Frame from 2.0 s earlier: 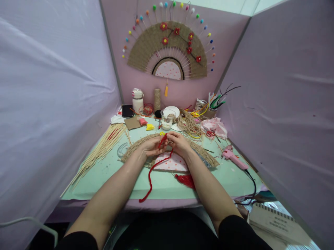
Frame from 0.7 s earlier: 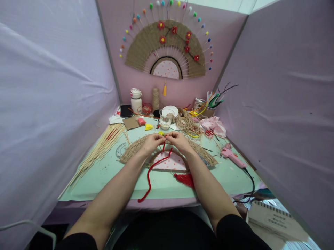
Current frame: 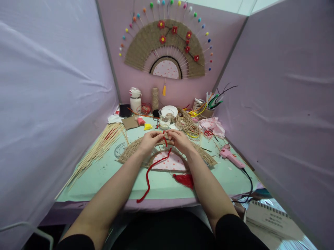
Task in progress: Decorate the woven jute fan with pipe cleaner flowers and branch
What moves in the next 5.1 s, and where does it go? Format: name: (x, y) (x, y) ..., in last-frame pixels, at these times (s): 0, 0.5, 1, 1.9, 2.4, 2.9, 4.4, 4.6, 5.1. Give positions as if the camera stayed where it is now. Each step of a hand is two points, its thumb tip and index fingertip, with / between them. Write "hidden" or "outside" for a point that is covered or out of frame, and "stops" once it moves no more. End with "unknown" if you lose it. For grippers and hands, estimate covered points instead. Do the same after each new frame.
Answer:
short red pipe cleaner: (165, 139) (166, 142) (161, 133) (162, 137) (162, 135) (163, 136) (163, 139) (162, 140) (165, 139)
right hand: (167, 133)/(165, 133) (165, 137)/(166, 139) (164, 135)/(163, 136) (167, 134)/(165, 135) (166, 135)/(164, 135) (164, 136)/(163, 135) (164, 140)/(162, 141) (164, 139)/(162, 141) (165, 139)/(168, 143)

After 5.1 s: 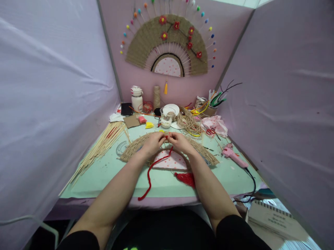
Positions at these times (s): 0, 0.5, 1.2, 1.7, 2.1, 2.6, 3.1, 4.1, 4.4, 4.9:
left hand: (167, 139)/(167, 141) (166, 135)/(165, 138) (167, 136)/(166, 138) (165, 136)/(166, 138) (166, 134)/(166, 136) (166, 134)/(166, 133) (164, 133)/(164, 134) (165, 138)/(164, 139) (165, 134)/(162, 136) (166, 135)/(164, 136)
right hand: (167, 138)/(170, 142) (169, 135)/(167, 132) (168, 135)/(168, 137) (168, 134)/(167, 137) (168, 132)/(167, 135) (168, 134)/(167, 137) (164, 138)/(164, 138) (166, 139)/(165, 140) (171, 133)/(170, 135) (172, 146)/(172, 147)

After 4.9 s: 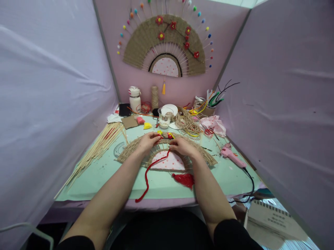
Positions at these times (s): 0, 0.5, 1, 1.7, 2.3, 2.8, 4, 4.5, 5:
long red pipe cleaner: (148, 169) (147, 159) (146, 152) (147, 152) (148, 152) (158, 152) stops
left hand: (164, 136)/(161, 136) (165, 139)/(163, 140) (167, 140)/(166, 143) (166, 138)/(166, 139) (168, 140)/(167, 142) (166, 138)/(165, 138) (165, 135)/(163, 135) (165, 136)/(163, 135) (162, 133)/(160, 133)
right hand: (170, 147)/(170, 148) (170, 140)/(170, 141) (168, 137)/(166, 137) (167, 136)/(167, 136) (169, 137)/(167, 136) (170, 131)/(170, 134) (166, 135)/(168, 136) stops

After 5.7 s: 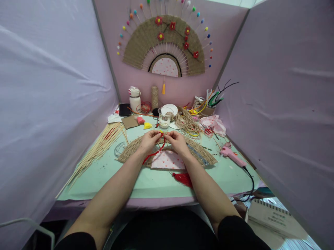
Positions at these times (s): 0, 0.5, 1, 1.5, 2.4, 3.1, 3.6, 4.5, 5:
long red pipe cleaner: (159, 151) (159, 150) (159, 150) (158, 150) (155, 149) (155, 149) (152, 153) (179, 156) (177, 158)

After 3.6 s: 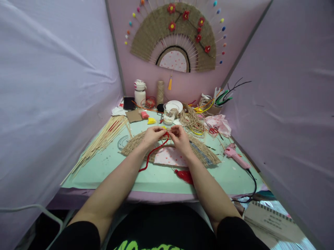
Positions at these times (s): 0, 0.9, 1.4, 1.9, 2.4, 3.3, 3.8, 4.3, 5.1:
long red pipe cleaner: (156, 149) (184, 153) (181, 155) (192, 139) (190, 122) (197, 132) (195, 133) (193, 134) (192, 139)
right hand: (169, 132)/(171, 130) (172, 131)/(170, 131) (170, 134)/(168, 134) (172, 132)/(175, 136) (172, 133)/(173, 135) (174, 129)/(173, 131) (173, 130)/(172, 131) stops

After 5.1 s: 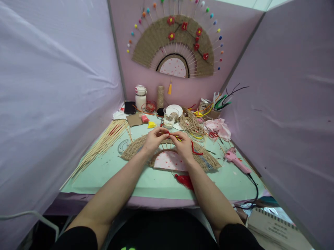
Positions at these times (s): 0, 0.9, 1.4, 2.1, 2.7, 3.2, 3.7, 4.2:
long red pipe cleaner: (192, 143) (181, 136) (171, 134) (180, 138) (193, 140) (190, 146) (191, 146) (177, 143)

